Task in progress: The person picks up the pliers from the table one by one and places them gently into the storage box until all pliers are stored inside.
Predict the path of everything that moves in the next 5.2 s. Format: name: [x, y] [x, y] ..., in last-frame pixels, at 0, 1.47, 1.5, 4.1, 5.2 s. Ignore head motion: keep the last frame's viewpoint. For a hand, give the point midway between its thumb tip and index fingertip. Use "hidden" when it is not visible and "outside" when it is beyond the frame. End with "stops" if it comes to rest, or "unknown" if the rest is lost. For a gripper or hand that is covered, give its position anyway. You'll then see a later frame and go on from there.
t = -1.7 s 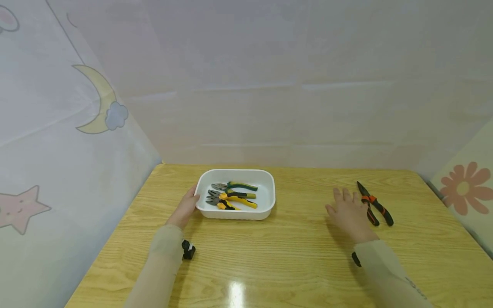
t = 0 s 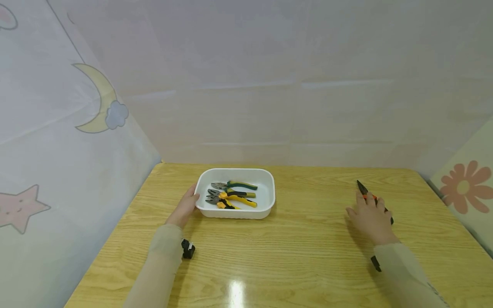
orange and black needle-nose pliers: [373, 199] [367, 200] [368, 200] [368, 204] [359, 192]
right hand: [359, 201] [371, 202] [371, 202] [373, 203] [372, 192]

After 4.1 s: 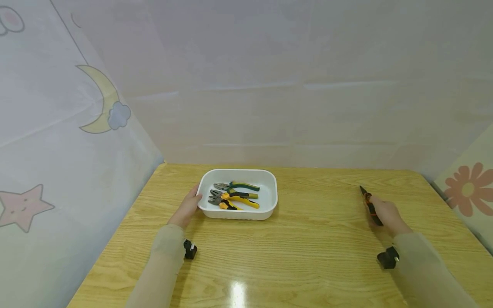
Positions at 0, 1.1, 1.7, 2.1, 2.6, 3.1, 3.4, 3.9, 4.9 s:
orange and black needle-nose pliers: [371, 206] [363, 193] [355, 190] [350, 189] [342, 188] [335, 187] [332, 187] [320, 187] [306, 187]
right hand: [376, 205] [375, 194] [367, 191] [360, 190] [353, 189] [345, 187] [341, 187] [330, 187] [316, 189]

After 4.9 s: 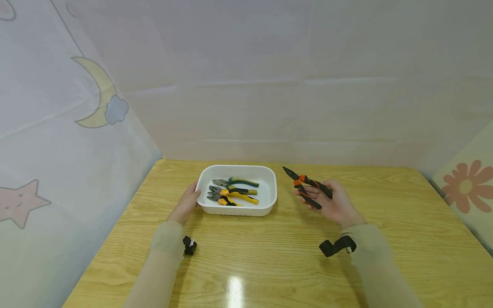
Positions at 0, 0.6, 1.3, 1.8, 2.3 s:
orange and black needle-nose pliers: [306, 184] [297, 185] [289, 185] [282, 184] [275, 181]
right hand: [316, 185] [307, 186] [298, 186] [290, 184] [284, 181]

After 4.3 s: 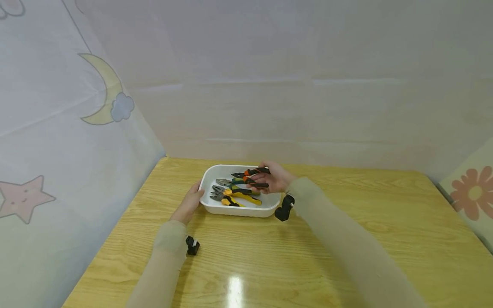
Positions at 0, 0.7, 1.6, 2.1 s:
orange and black needle-nose pliers: [252, 178] [243, 176] [240, 179] [242, 182]
right hand: [260, 174] [251, 172] [248, 172] [263, 170]

